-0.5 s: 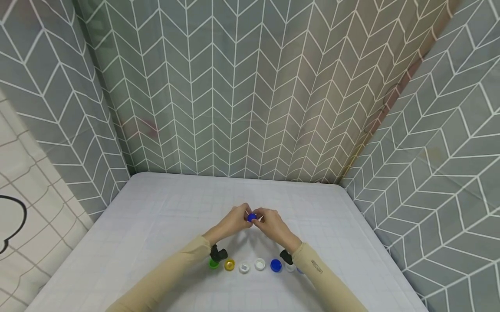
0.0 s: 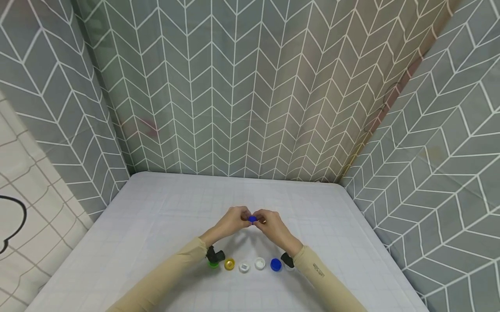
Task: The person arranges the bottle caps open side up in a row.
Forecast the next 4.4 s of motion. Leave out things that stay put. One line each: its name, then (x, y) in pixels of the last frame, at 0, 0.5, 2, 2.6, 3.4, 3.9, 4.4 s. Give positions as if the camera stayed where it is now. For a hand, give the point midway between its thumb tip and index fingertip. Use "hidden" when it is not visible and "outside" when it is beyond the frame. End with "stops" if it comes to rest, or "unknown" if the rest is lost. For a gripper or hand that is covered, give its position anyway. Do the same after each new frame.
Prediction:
small dark blue bottle cap: (252, 218) (254, 216) (257, 217) (278, 221) (311, 246) (329, 258) (330, 265)
left hand: (250, 223) (252, 220) (256, 220) (277, 225) (311, 251) (327, 265) (329, 271)
right hand: (251, 221) (254, 219) (257, 220) (278, 226) (312, 251) (331, 264) (331, 270)

